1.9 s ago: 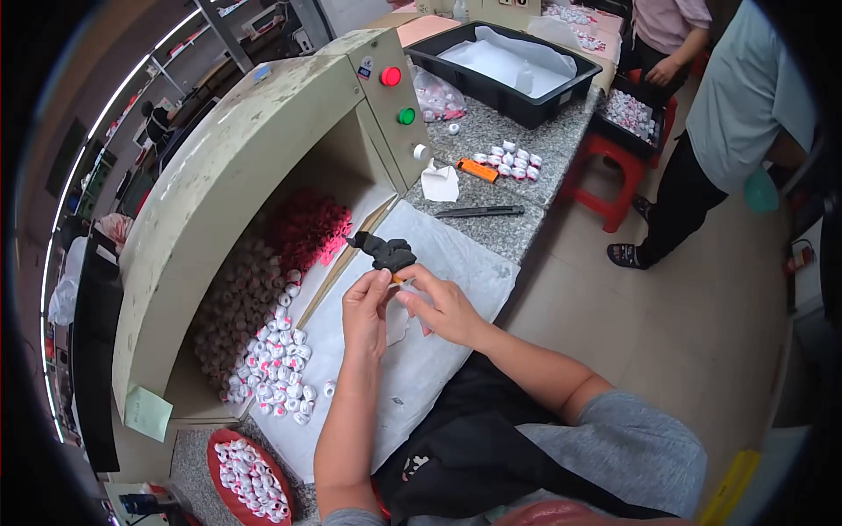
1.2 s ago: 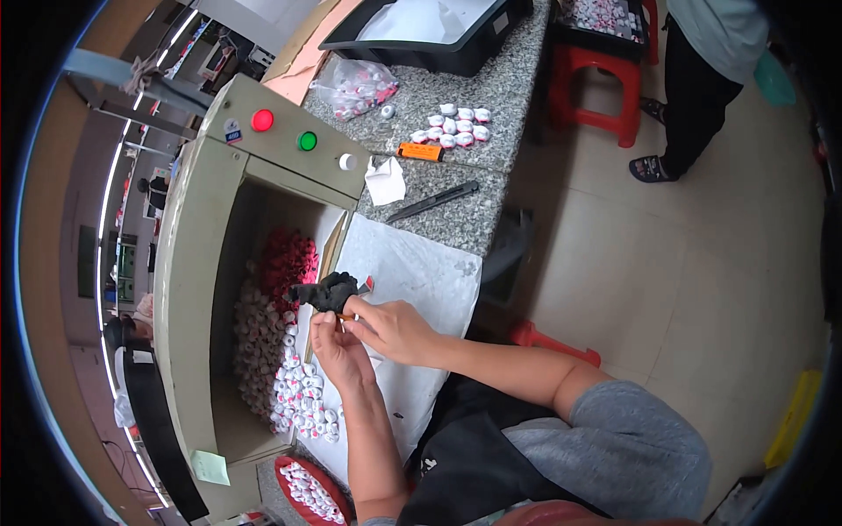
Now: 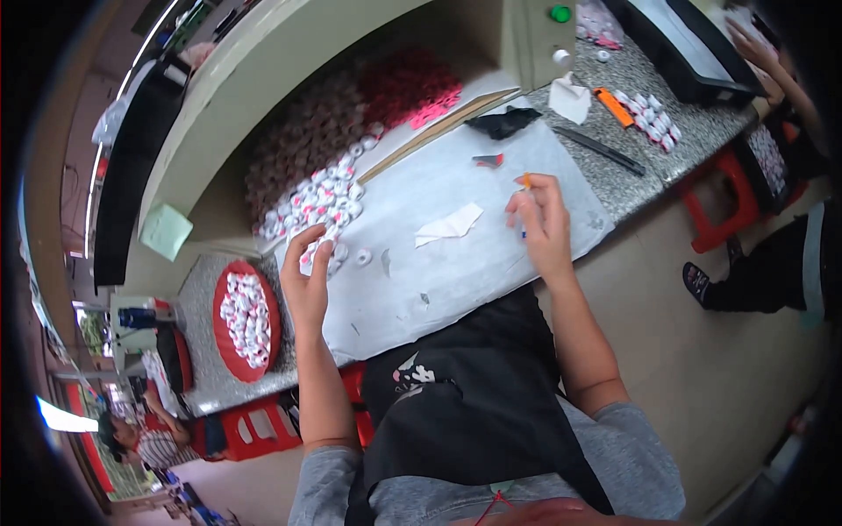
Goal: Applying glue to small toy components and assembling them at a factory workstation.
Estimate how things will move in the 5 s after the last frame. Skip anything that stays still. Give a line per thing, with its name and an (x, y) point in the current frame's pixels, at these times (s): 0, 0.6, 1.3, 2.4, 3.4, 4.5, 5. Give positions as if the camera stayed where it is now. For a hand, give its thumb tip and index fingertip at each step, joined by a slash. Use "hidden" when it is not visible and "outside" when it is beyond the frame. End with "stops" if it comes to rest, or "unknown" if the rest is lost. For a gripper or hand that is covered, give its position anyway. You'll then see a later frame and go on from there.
glue bottle with orange needle tip: (533, 200) (427, 268) (429, 294) (454, 312) (446, 310) (425, 275) (431, 270)
left hand: (330, 242)/(324, 227) (442, 292)/(420, 234) (430, 262)/(446, 273) (459, 269)/(479, 287) (456, 263)/(470, 279) (369, 260)/(370, 247) (382, 268)/(374, 257)
right hand: (523, 198)/(522, 184) (434, 256)/(432, 239) (542, 227)/(513, 198) (541, 263)/(509, 240) (532, 258)/(495, 240) (421, 286)/(423, 251) (428, 277)/(425, 248)

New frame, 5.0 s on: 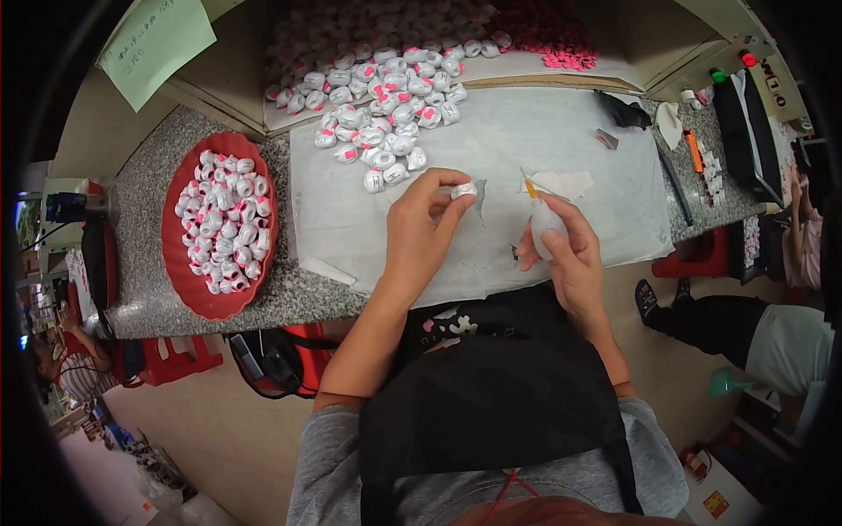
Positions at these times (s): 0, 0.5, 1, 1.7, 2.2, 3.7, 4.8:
glue bottle with orange needle tip: (546, 226) (602, 220) (552, 263) (555, 263) (555, 264) (608, 184) (599, 102)
white toy cat head with pink bow: (463, 192) (475, 204) (476, 207) (480, 209) (482, 211) (467, 204) (473, 204)
left hand: (466, 199)/(460, 182) (480, 223)/(475, 187) (480, 226)/(469, 186) unknown
right hand: (547, 234)/(538, 198) (602, 233)/(624, 201) (526, 295)/(575, 253) (531, 292)/(579, 254) (529, 293)/(576, 254) (588, 190)/(610, 167) (554, 104)/(555, 99)

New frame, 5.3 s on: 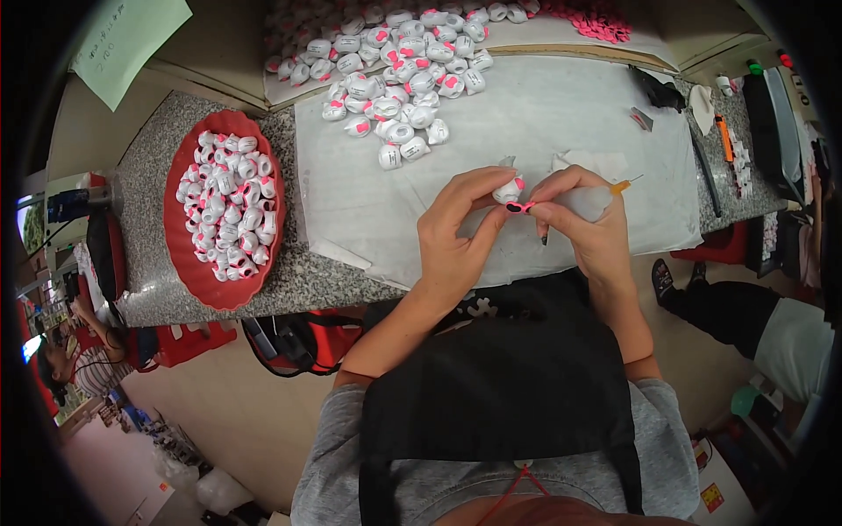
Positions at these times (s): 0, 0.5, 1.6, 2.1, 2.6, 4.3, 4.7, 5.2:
glue bottle with orange needle tip: (587, 201) (577, 205) (570, 215) (572, 214) (580, 214) (577, 199) (651, 199) (603, 246)
white toy cat head with pink bow: (508, 189) (509, 195) (520, 211) (523, 205) (531, 208) (449, 135) stops
white toy cat head with pink bow: (437, 131) (437, 131) (437, 131) (437, 131) (437, 131) (446, 128) (499, 177) (496, 184)
left hand: (504, 209)/(504, 172) (512, 218)/(509, 177) (507, 224)/(514, 195) (511, 222)/(517, 188) (519, 222)/(524, 194) (447, 154)/(456, 136) (503, 200)/(494, 161) (501, 207)/(485, 161)
right hand: (536, 211)/(542, 199) (529, 210)/(538, 189) (522, 228)/(519, 191) (529, 220)/(521, 186) (538, 222)/(532, 191) (566, 214)/(558, 167) (651, 211)/(662, 183) (567, 273)/(619, 231)

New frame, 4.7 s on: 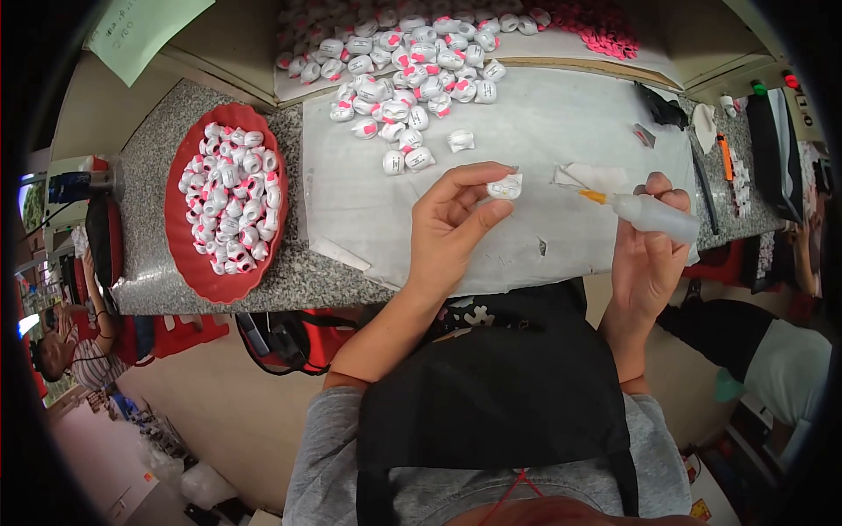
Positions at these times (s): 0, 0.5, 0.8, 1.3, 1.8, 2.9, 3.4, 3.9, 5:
glue bottle with orange needle tip: (651, 216) (602, 259) (597, 263) (599, 265) (596, 266) (588, 268) (623, 110) (577, 48) (575, 206)
white toy cat head with pink bow: (504, 187) (502, 193) (502, 193) (501, 192) hidden (506, 197) (479, 189) (480, 188) (505, 195)
right hand: (651, 227)/(663, 200) (567, 284)/(619, 245) (566, 291)/(613, 249) (566, 293)/(616, 252) (564, 291)/(613, 254) (556, 289)/(604, 257) (613, 122)/(624, 101) (565, 48)/(574, 39) (529, 208)/(537, 203)

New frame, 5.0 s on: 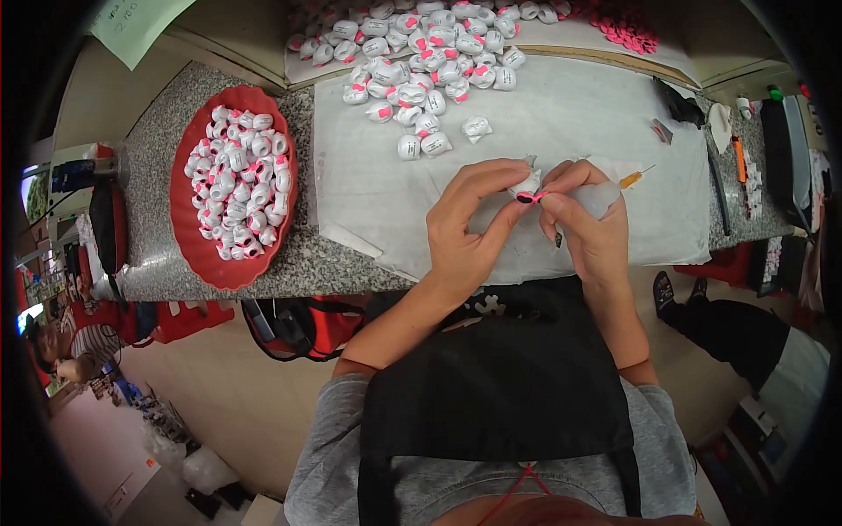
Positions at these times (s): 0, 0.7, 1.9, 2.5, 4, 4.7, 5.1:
glue bottle with orange needle tip: (595, 199) (593, 211) (593, 214) (659, 194) (610, 230) (770, 196) (756, 151)
white toy cat head with pink bow: (525, 184) (543, 206) (541, 200) (520, 185) (558, 214) (760, 170) hidden
pink toy sunglasses: (529, 197) (542, 217) (541, 212) (526, 197) (557, 225) hidden hidden
left hand: (522, 205)/(518, 174) (533, 222)/(536, 190) (531, 221)/(534, 189) (517, 201)/(514, 171) (547, 232)/(548, 203) (583, 418)/(634, 345) unknown
right hand: (549, 198)/(557, 194) (541, 227)/(541, 181) (549, 220)/(540, 180) (616, 185)/(621, 156) (561, 230)/(559, 193) (746, 170)/(753, 159) (745, 152)/(752, 140)

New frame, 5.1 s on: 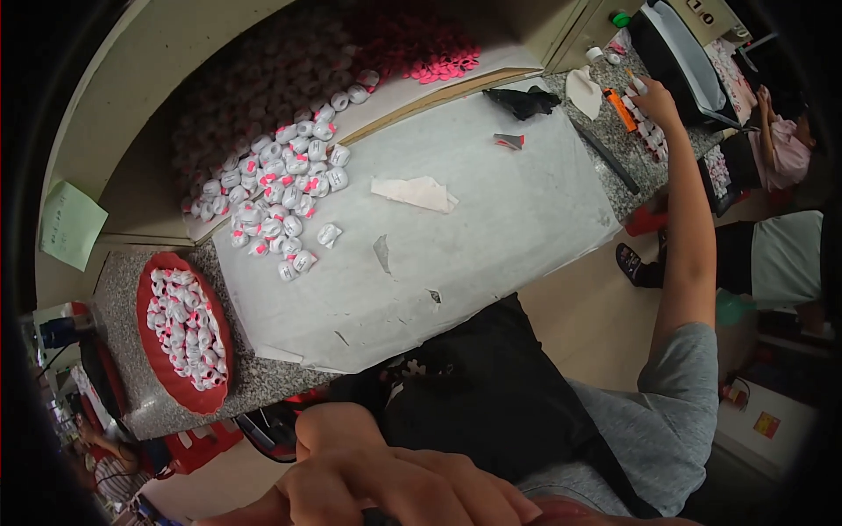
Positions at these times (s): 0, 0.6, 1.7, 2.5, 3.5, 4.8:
glue bottle with orange needle tip: (641, 88) (626, 65) (600, 161) (592, 177) (592, 193) outside
white toy cat head with pink bow: (614, 58) (614, 61) (567, 136) (568, 151) (558, 161) hidden
left hand: outside outside (558, 148)/(556, 127) (559, 166)/(566, 130) (546, 178)/(548, 143) (518, 200)/(524, 187)
right hand: (630, 97)/(633, 81) (614, 68)/(622, 56) (562, 158)/(572, 128) (560, 172)/(564, 145) (556, 181)/(564, 147) outside

